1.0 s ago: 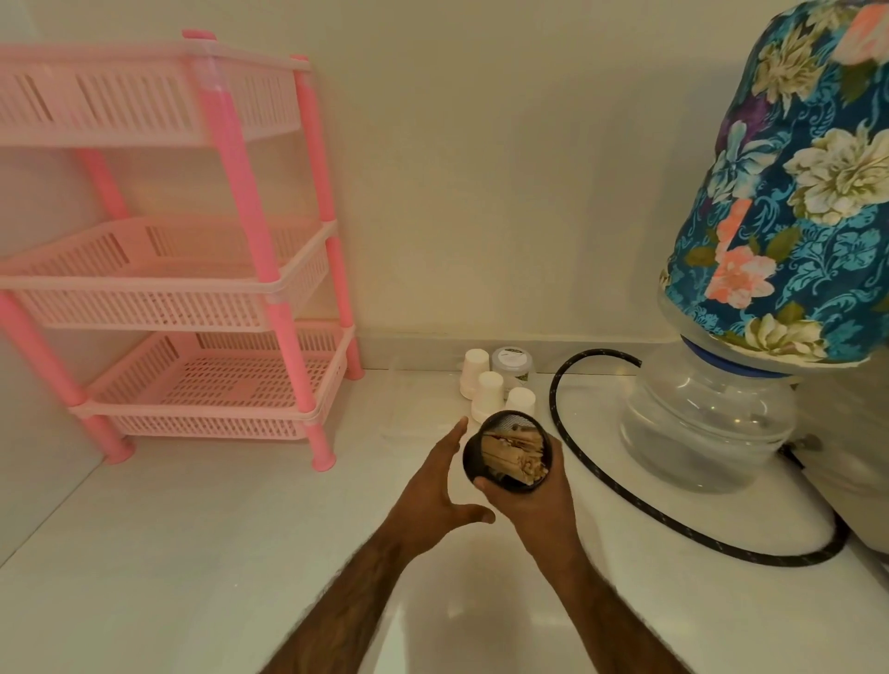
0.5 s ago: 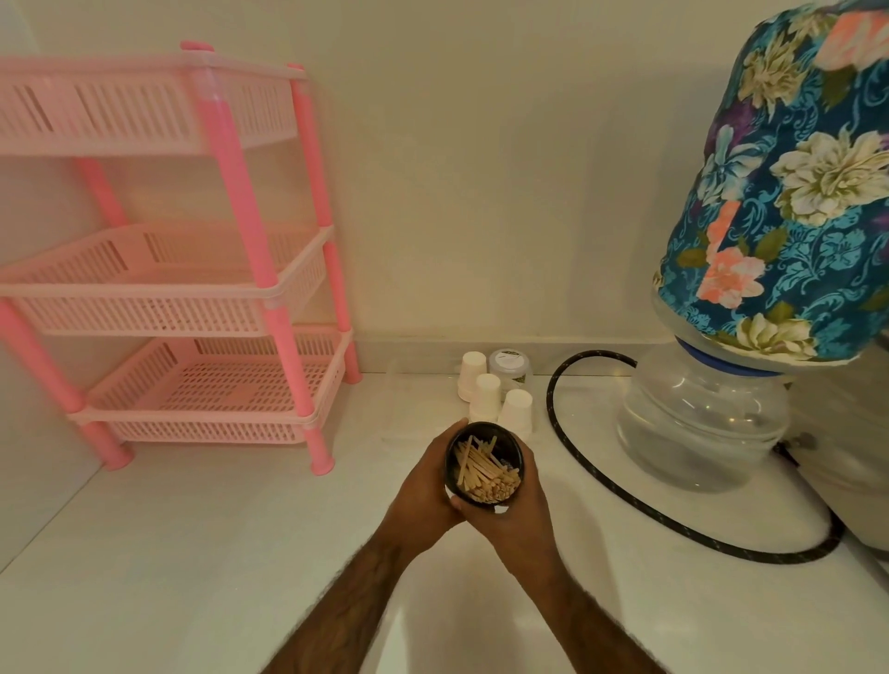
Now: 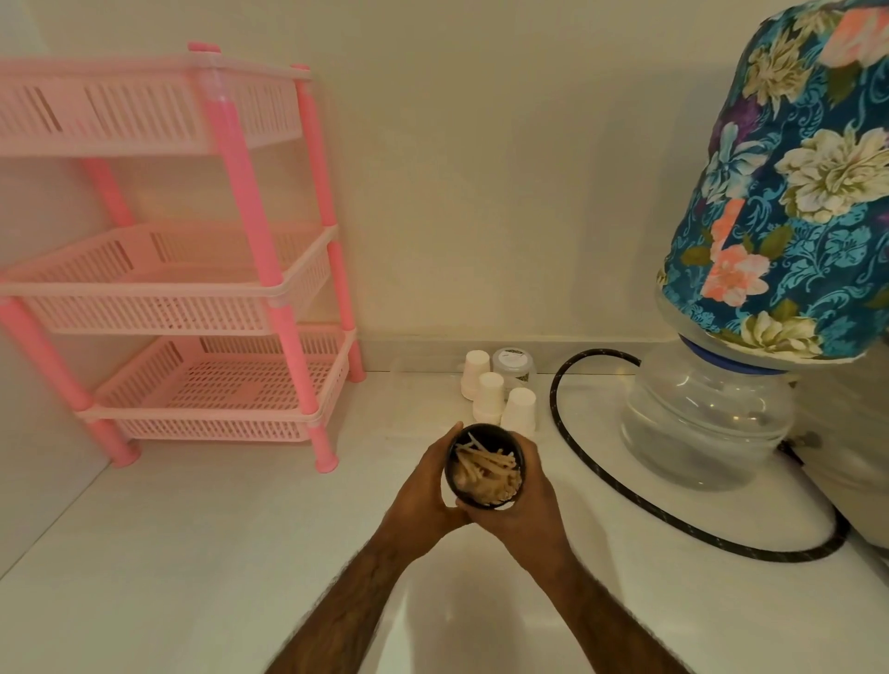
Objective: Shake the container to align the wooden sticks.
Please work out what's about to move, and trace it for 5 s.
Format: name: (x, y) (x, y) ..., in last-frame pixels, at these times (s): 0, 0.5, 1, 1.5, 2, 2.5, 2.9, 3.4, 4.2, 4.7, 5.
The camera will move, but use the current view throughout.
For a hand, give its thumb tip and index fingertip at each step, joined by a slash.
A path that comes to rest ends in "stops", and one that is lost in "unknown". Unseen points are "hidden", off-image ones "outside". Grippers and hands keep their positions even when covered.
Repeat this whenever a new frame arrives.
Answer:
black mesh cup of wooden sticks: (485, 467) (491, 464) (493, 455) (479, 470) (473, 463) (473, 470) (466, 458) (470, 457) (449, 457) (431, 415) (423, 380)
left hand: (491, 510)/(461, 427) (492, 508)/(466, 431) (494, 511)/(468, 436) (489, 517)/(468, 448) (487, 509)/(463, 448) (480, 500)/(461, 441) (476, 499)/(458, 429) (482, 496)/(460, 429) (445, 487)/(431, 421) (427, 442)/(416, 390) (419, 402)/(413, 356)
right hand: (459, 499)/(496, 434) (463, 500)/(496, 436) (465, 497)/(495, 432) (461, 513)/(482, 441) (460, 505)/(472, 432) (452, 471)/(485, 441) (449, 489)/(480, 444) (437, 498)/(481, 440) (427, 491)/(463, 423) (414, 441)/(442, 384) (413, 406)/(433, 354)

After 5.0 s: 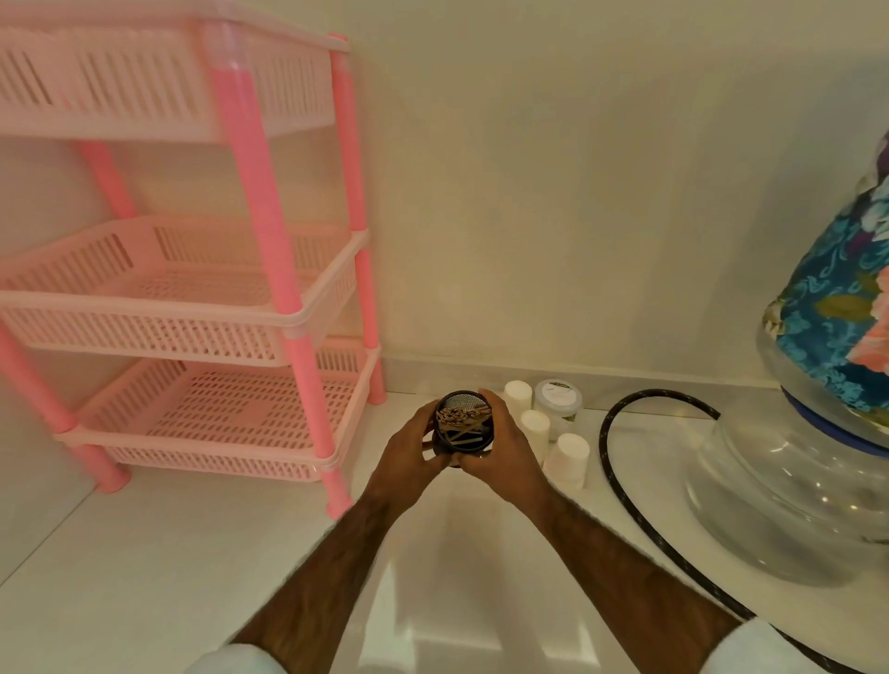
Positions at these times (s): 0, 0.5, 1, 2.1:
black mesh cup of wooden sticks: (463, 427) (451, 395) (447, 399) (449, 404)
left hand: (457, 455)/(453, 400) (445, 417)/(446, 367) (440, 415)/(434, 374) (429, 397)/(419, 359)
right hand: (450, 461)/(476, 394) (441, 421)/(456, 369) (434, 419)/(453, 376) (457, 411)/(480, 370)

